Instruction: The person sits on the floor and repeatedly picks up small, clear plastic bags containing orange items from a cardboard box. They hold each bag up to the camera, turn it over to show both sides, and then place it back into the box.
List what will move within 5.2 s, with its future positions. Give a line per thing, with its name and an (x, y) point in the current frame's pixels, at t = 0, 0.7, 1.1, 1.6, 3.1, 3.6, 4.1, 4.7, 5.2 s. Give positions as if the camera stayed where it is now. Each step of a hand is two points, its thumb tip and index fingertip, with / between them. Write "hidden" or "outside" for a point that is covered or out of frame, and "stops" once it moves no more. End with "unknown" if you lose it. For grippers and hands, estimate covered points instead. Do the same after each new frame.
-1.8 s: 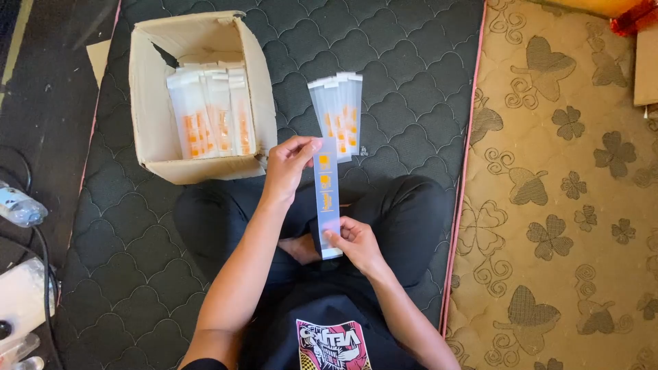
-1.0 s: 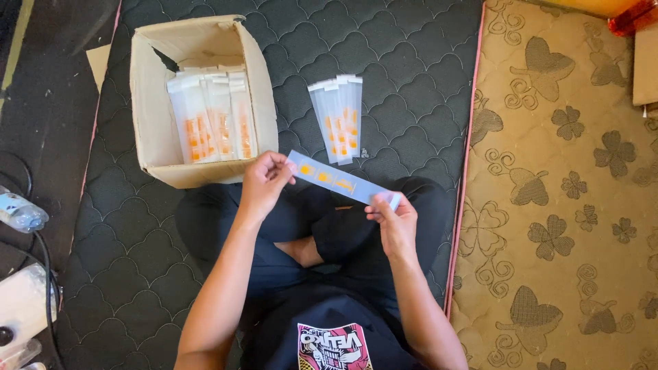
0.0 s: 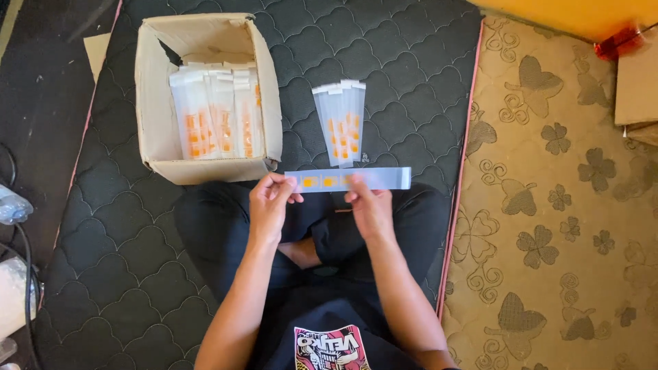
clear plastic bag with orange print: (347, 180) (340, 174) (342, 175) (347, 175) (336, 174) (337, 173) (335, 172) (346, 195) (341, 183)
left hand: (294, 182)/(292, 184) (286, 175)/(285, 170) (287, 173)/(286, 167) (292, 183)/(293, 177) (335, 131)/(334, 137) (337, 131)/(336, 135) (337, 130)/(335, 132) (334, 176)/(333, 171) (342, 157)/(344, 154)
right hand: (351, 178)/(358, 176) (382, 174)/(383, 172) (378, 178)/(381, 176) (383, 172)/(386, 167) (338, 227)/(341, 218) (338, 226)/(341, 216) (335, 228)/(331, 223) (358, 187)/(349, 188) (354, 176)/(340, 171)

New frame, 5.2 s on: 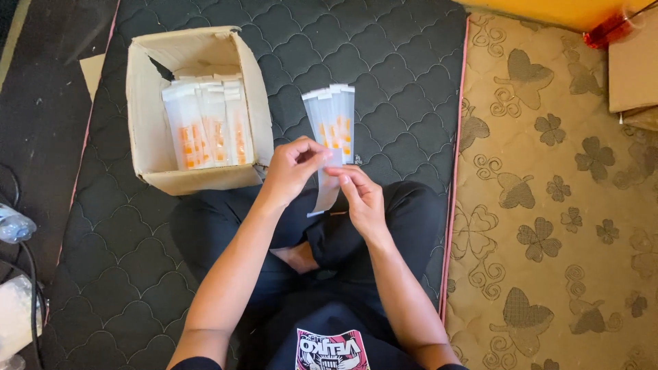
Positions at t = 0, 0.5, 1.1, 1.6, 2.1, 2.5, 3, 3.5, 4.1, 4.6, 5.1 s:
clear plastic bag with orange print: (328, 183) (327, 187) (326, 187) (327, 186) (335, 181) (340, 187) (331, 187) (328, 179) (328, 179) (349, 187) (345, 192)
left hand: (328, 157)/(330, 154) (322, 133)/(325, 133) (321, 134)/(324, 133) (322, 133)/(325, 132) (295, 146)/(297, 145) (296, 186)/(295, 184) (277, 187)/(275, 185) (272, 179)/(270, 176) (272, 179)/(271, 177) (301, 213)/(303, 210) (342, 175)/(343, 176)
right hand: (340, 175)/(326, 171) (337, 214)/(327, 213) (335, 231)/(328, 228) (335, 231)/(328, 228) (367, 210)/(383, 201) (333, 202)/(334, 199) (343, 185)/(346, 187) (365, 178)/(368, 175) (366, 177)/(368, 174) (378, 164)/(381, 162) (341, 176)/(351, 160)

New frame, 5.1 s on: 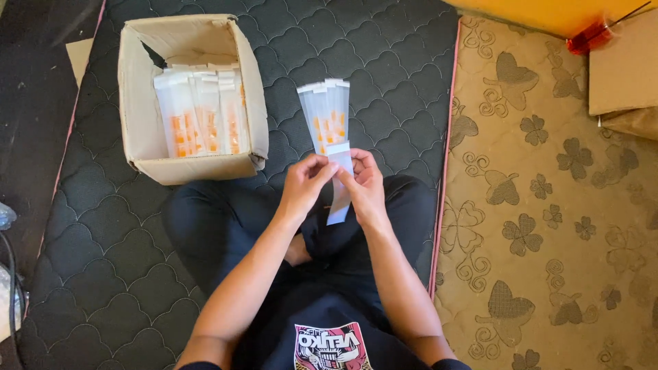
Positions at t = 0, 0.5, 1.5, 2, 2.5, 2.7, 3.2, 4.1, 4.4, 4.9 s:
clear plastic bag with orange print: (340, 183) (323, 167) (325, 167) (325, 160) (336, 181) (322, 177) (314, 168) (311, 169) (328, 182) (326, 178)
left hand: (338, 166)/(338, 166) (317, 121)/(316, 131) (321, 122)/(321, 129) (299, 131)/(297, 136) (292, 184)/(290, 184) (279, 179)/(275, 179) (273, 171)/(270, 170) (270, 175)/(268, 174) (300, 213)/(296, 208) (326, 159)/(324, 152)
right hand: (336, 167)/(347, 151) (323, 210)/(336, 187) (325, 220)/(334, 201) (353, 203)/(355, 201) (302, 181)/(303, 196) (312, 176)/(312, 183) (365, 171)/(368, 171) (364, 165)/(367, 166) (368, 150)/(370, 150) (327, 161)/(334, 153)

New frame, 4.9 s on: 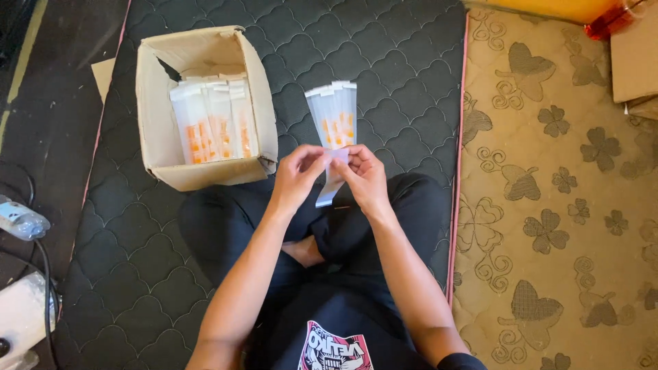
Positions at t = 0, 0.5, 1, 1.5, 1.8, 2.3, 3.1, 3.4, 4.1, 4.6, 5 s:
clear plastic bag with orange print: (333, 178) (327, 175) (337, 176) (332, 176) (338, 192) (347, 172) (325, 168) (333, 171) (328, 139) (318, 133) (319, 132)
left hand: (332, 159)/(330, 152) (318, 119)/(315, 118) (333, 122)/(332, 120) (325, 118)/(325, 117) (326, 159)/(326, 158) (345, 174)/(338, 156) (321, 114)/(318, 128) (332, 120)/(328, 132) (319, 98)/(319, 96) (320, 91)/(322, 92) (334, 91)/(328, 84)
right hand: (333, 161)/(340, 152) (330, 207)/(330, 200) (339, 215)/(333, 209) (338, 219)/(333, 222) (347, 212)/(341, 215) (363, 165)/(341, 169) (333, 222)/(328, 213) (339, 223)/(337, 216) (344, 187)/(341, 183) (339, 158)/(338, 160) (337, 162)/(347, 158)

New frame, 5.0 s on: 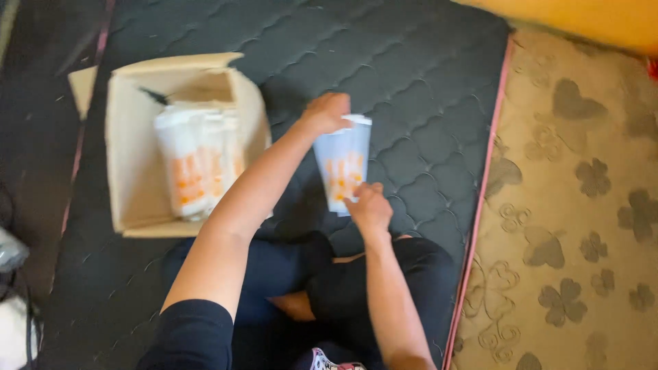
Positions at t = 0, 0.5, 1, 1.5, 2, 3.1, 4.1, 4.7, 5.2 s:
clear plastic bag with orange print: hidden (178, 171) (181, 165) (181, 138) (259, 284) (308, 275) (318, 270) (349, 287) (333, 280)
left hand: (352, 125)/(346, 114) (191, 114)/(195, 113) (201, 130)/(191, 129) (184, 107)/(167, 88) (249, 231)/(245, 229) (251, 250)/(253, 251) (263, 252)/(264, 249) (342, 270)/(342, 247) (333, 211)/(336, 211)
right hand: (346, 201)/(357, 197) (207, 173)/(201, 160) (185, 167)/(204, 165) (210, 141)/(215, 140) (254, 253)/(253, 241) (370, 266)/(370, 258) (379, 263)/(382, 256) (346, 260)/(355, 240) (328, 270)/(346, 236)

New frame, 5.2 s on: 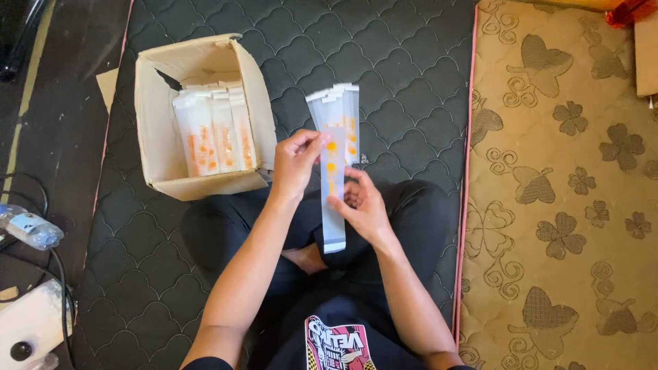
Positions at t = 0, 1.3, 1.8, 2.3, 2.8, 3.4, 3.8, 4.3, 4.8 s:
clear plastic bag with orange print: (333, 189) (329, 190) (330, 182) (344, 186) (334, 188) (332, 181) (332, 181) (346, 184) (326, 181)
left hand: (326, 138)/(329, 138) (323, 139)/(324, 140) (302, 143)/(302, 142) (297, 197)/(298, 196) (280, 196)/(283, 199) (278, 189)/(278, 183) (277, 188)/(279, 183) (301, 209)/(301, 204) (324, 170)/(324, 174)
right hand: (330, 202)/(342, 171) (331, 233)/(338, 205) (352, 218)/(356, 214) (345, 198)/(352, 193) (336, 185)/(341, 187) (362, 179)/(365, 178) (363, 180)/(365, 179) (370, 171)/(370, 169) (324, 180)/(336, 152)

